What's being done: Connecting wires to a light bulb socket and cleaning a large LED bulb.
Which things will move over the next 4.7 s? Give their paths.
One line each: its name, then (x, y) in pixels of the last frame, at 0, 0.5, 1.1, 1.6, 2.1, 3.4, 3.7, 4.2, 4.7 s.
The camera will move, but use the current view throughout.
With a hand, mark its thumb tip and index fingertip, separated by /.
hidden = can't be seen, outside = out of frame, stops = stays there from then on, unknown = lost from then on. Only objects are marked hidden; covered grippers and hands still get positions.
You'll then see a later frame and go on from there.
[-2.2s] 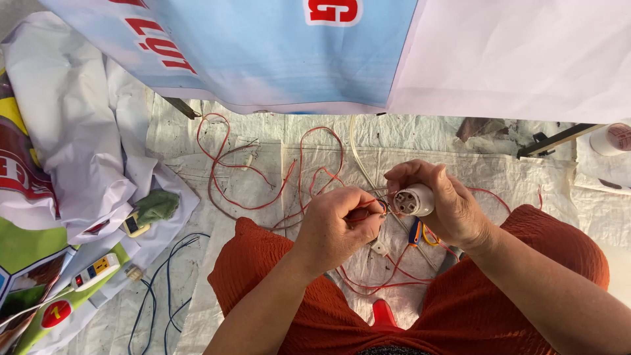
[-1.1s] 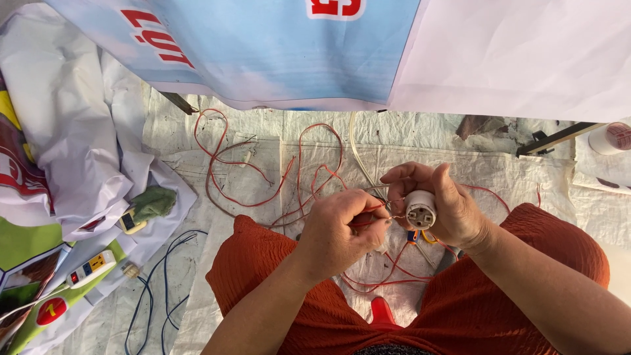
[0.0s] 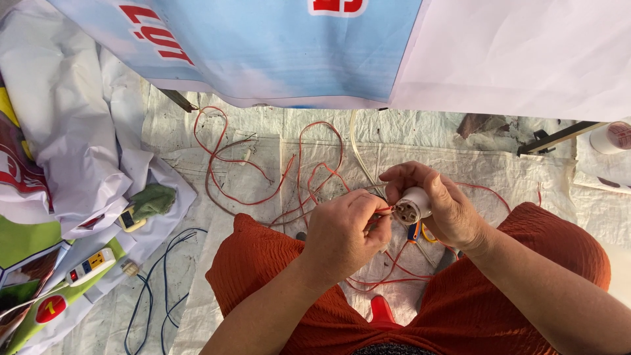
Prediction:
red twin electrical wire: (383, 211) (392, 212) (393, 218) (389, 212) (373, 223) (402, 214) (401, 214) (385, 218) (382, 214)
left hand: (382, 214)/(382, 212) (385, 206)/(386, 211) (395, 217)/(395, 218) (397, 217)/(392, 215) (392, 217)/(393, 217) (392, 211)/(401, 212) (398, 208)/(399, 212) (398, 210)/(394, 215) (395, 211)/(388, 211)
right hand: (435, 170)/(385, 174) (430, 159)/(389, 167) (424, 167)/(395, 166) (426, 166)/(391, 167) (431, 160)/(390, 164) (432, 152)/(387, 165) (428, 153)/(386, 165) (420, 157)/(385, 167) (419, 156)/(383, 167)

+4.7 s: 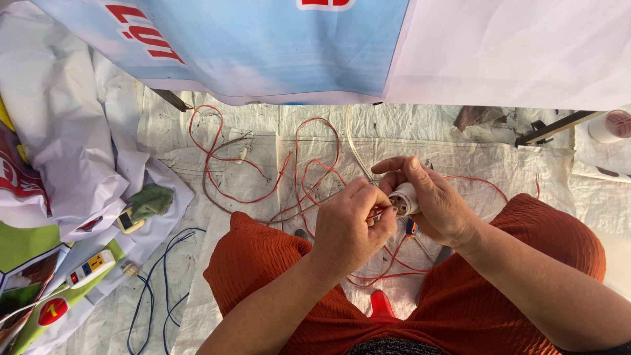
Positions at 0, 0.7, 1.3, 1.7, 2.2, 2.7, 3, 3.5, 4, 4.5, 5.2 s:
white light bulb socket: (403, 200) (401, 199) (407, 196) (406, 190) (409, 182) (406, 173) (403, 174) (398, 180) (400, 182) (399, 177) (402, 176)
red twin electrical wire: (377, 213) (381, 212) (390, 210) (370, 202) (365, 195) (353, 196) (350, 199) (356, 195) (362, 192) stops
left hand: (390, 209)/(383, 210) (388, 205)/(382, 207) (397, 211)/(398, 208) (384, 202)/(382, 194) (375, 191)/(371, 190) (363, 196)/(363, 191) (363, 197)/(363, 192) (368, 198)/(365, 181) (371, 195)/(366, 201) (376, 194)/(371, 199) (377, 195)/(371, 202)
right hand: (413, 154)/(378, 165) (411, 157)/(379, 164) (417, 155)/(393, 154) (420, 150)/(398, 148) (414, 195)/(401, 147) (414, 185)/(408, 149) (410, 192)/(405, 152) (408, 188)/(393, 160) (409, 191)/(397, 157) (412, 177)/(397, 155) (411, 181)/(399, 154)

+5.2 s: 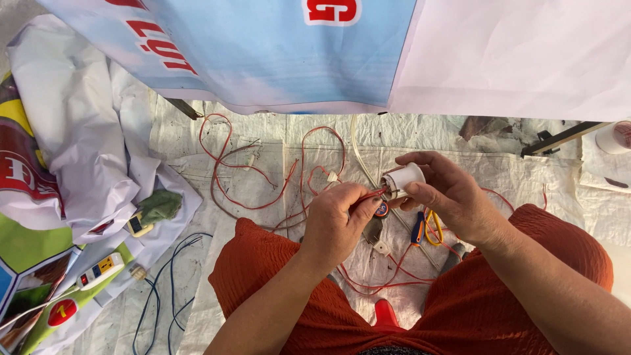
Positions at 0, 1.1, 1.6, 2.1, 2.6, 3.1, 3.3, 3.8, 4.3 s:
white light bulb socket: (403, 180) (401, 181) (402, 184) (399, 184) (395, 184) (396, 187) (396, 185) (392, 194) (395, 187)
left hand: (378, 198)/(373, 205) (369, 191)/(372, 195) (373, 195)/(374, 196) (373, 195)/(373, 194) (371, 194)/(370, 193) (374, 199)/(373, 196) (375, 195)/(374, 192) (374, 199)/(377, 196) (374, 210)/(382, 169)
right hand: (412, 186)/(401, 159) (407, 188)/(401, 160) (408, 190)/(398, 162) (409, 187)/(396, 163) (402, 192)/(393, 165) (397, 199)/(390, 168) (391, 199)/(398, 156) (381, 206)/(400, 170) (384, 202)/(406, 162)

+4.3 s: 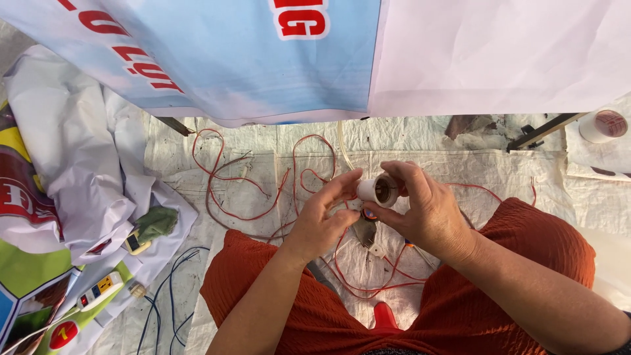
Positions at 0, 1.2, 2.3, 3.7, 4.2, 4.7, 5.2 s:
white light bulb socket: (378, 189) (364, 200) (361, 208) (358, 239) (353, 214) (364, 208) (354, 202)
red twin electrical wire: (348, 203) (346, 211) (343, 217) (370, 238) (364, 214) (365, 207) (364, 204)
left hand: (358, 212)/(364, 173) (379, 216)/(366, 189) (373, 228)/(366, 194) (361, 256)/(371, 230) (363, 233)/(364, 207) (366, 221)/(372, 197) (362, 207)/(363, 204)
right hand: (369, 204)/(387, 164) (370, 199)/(369, 193) (377, 208)/(375, 204) (390, 240)/(381, 235) (386, 206)/(380, 194) (377, 206)/(377, 203) (384, 195)/(378, 191)

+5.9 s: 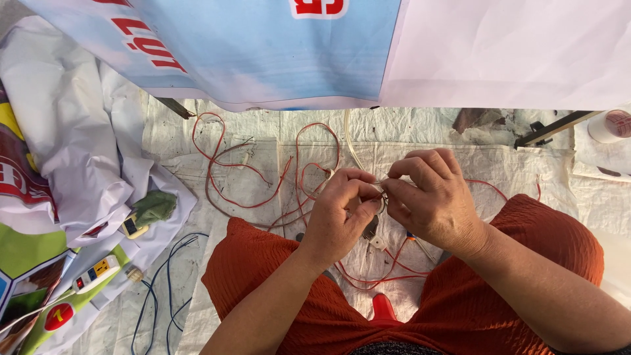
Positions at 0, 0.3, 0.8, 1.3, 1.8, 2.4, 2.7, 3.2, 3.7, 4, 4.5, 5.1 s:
red twin electrical wire: (378, 199) (379, 193) (377, 192) stops
right hand: (385, 180)/(391, 186) (387, 188)/(388, 191) (381, 187)/(384, 171) (379, 188)/(381, 179) (377, 191)/(380, 188) (382, 180)/(378, 179) (377, 187)/(380, 184) (381, 190)/(385, 188) (378, 190)/(383, 173) (376, 189)/(380, 177) (374, 191)/(379, 182) (377, 189)/(379, 189)

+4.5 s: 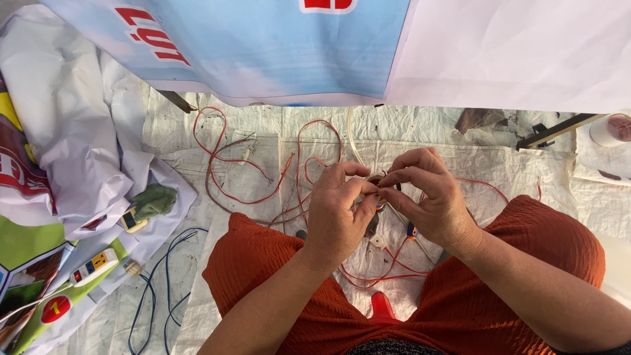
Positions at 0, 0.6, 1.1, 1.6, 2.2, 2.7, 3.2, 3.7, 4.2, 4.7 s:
white light bulb socket: (377, 186) (377, 187) (378, 195) (382, 201) stops
right hand: (378, 190)/(383, 181) (381, 188)/(383, 188) (379, 190)/(375, 181) (380, 187)/(377, 183) (381, 190)/(385, 183) (380, 189)/(381, 186) (380, 189)/(384, 186) (381, 188)/(386, 190) (382, 189)/(384, 188) (398, 183)/(387, 184)

